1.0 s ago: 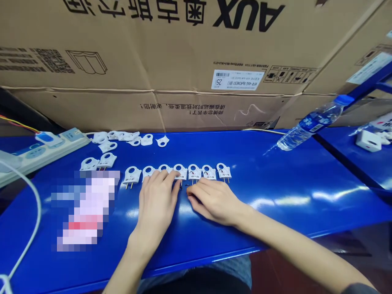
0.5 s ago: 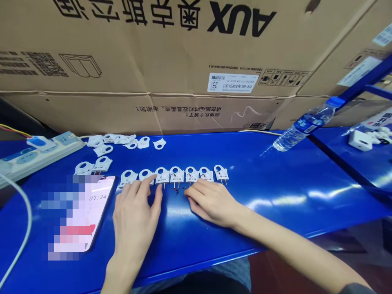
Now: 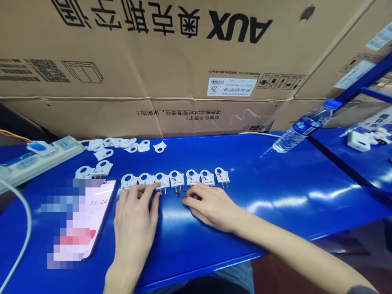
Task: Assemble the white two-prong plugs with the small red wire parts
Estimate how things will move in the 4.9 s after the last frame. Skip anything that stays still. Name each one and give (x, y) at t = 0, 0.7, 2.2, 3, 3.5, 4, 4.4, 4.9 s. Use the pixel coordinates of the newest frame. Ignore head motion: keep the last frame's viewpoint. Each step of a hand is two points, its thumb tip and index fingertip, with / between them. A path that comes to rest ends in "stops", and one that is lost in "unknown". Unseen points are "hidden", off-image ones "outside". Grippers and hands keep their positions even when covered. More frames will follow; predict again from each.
white two-prong plug: (162, 180) (159, 182) (185, 198) (183, 198) (160, 185) (161, 182) stops
small red wire part: (184, 193) hidden (184, 194) (182, 195) (158, 184) hidden hidden hidden
left hand: (158, 193)/(159, 183) (156, 191)/(157, 185) (179, 213)/(186, 203) (177, 213)/(183, 202) (158, 197)/(159, 189) (160, 192)/(162, 185) stops
right hand: (189, 203)/(185, 203) (191, 199)/(181, 189) (189, 195)/(186, 195) (192, 192)/(186, 191) (193, 192)/(189, 191) (192, 196)/(188, 195) stops

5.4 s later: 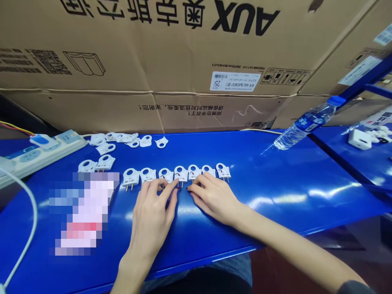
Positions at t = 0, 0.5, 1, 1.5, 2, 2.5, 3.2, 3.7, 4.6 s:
white two-prong plug: (148, 175) (148, 175) (148, 175) (148, 175) (148, 175) (148, 176) (150, 183) (172, 185) (189, 193)
small red wire part: hidden hidden hidden hidden hidden hidden (189, 200) (188, 190) (189, 191)
left hand: (175, 190)/(178, 179) (175, 191)/(177, 179) (177, 193)/(180, 180) (166, 190)/(166, 183) (167, 190)/(166, 180) (151, 188)/(148, 177) (148, 194)/(148, 184) (164, 196)/(171, 189) (180, 206)/(190, 195)

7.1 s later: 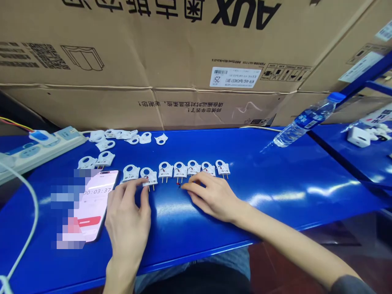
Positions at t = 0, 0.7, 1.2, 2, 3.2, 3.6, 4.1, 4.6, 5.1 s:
white two-prong plug: (130, 173) (130, 173) (130, 173) (130, 173) (157, 202) (172, 200) (174, 198) (180, 202) (182, 205)
small red wire part: (178, 183) (178, 183) (178, 184) (183, 199) (184, 199) (182, 207) (182, 202) (182, 198) (181, 201)
left hand: (146, 186)/(147, 179) (149, 190)/(152, 184) (150, 188)/(151, 183) (153, 188)/(152, 177) (162, 215)/(161, 205) (174, 214)/(167, 203) (171, 211)/(168, 201) (175, 213)/(174, 203) (180, 215)/(178, 205)
right hand: (191, 190)/(183, 187) (187, 199)/(180, 188) (187, 199)/(180, 187) (186, 203)/(185, 201) (190, 194)/(186, 196) (188, 198)/(183, 196) (187, 206)/(182, 204) (186, 198)/(183, 198) (185, 199)/(182, 197)

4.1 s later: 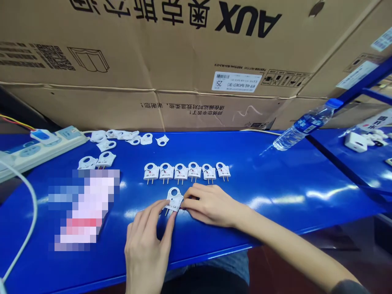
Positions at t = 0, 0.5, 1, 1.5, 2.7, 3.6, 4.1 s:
white two-prong plug: (175, 199) (181, 204) (183, 207) (183, 207) (159, 203) (129, 181) (130, 176)
small red wire part: (183, 204) (183, 200) (182, 203) (181, 205) (156, 203) (126, 182) (128, 177)
left hand: (172, 213)/(169, 203) (175, 215)/(175, 204) (180, 217)/(179, 207) (181, 216)/(179, 207) (161, 215)/(157, 213) (137, 195)/(129, 187) (138, 191)/(129, 181)
right hand: (187, 208)/(182, 206) (186, 200)/(184, 200) (186, 201)/(183, 199) (186, 201)/(184, 200) (189, 197)/(182, 195) (188, 199)/(183, 197) (187, 219)/(181, 214)

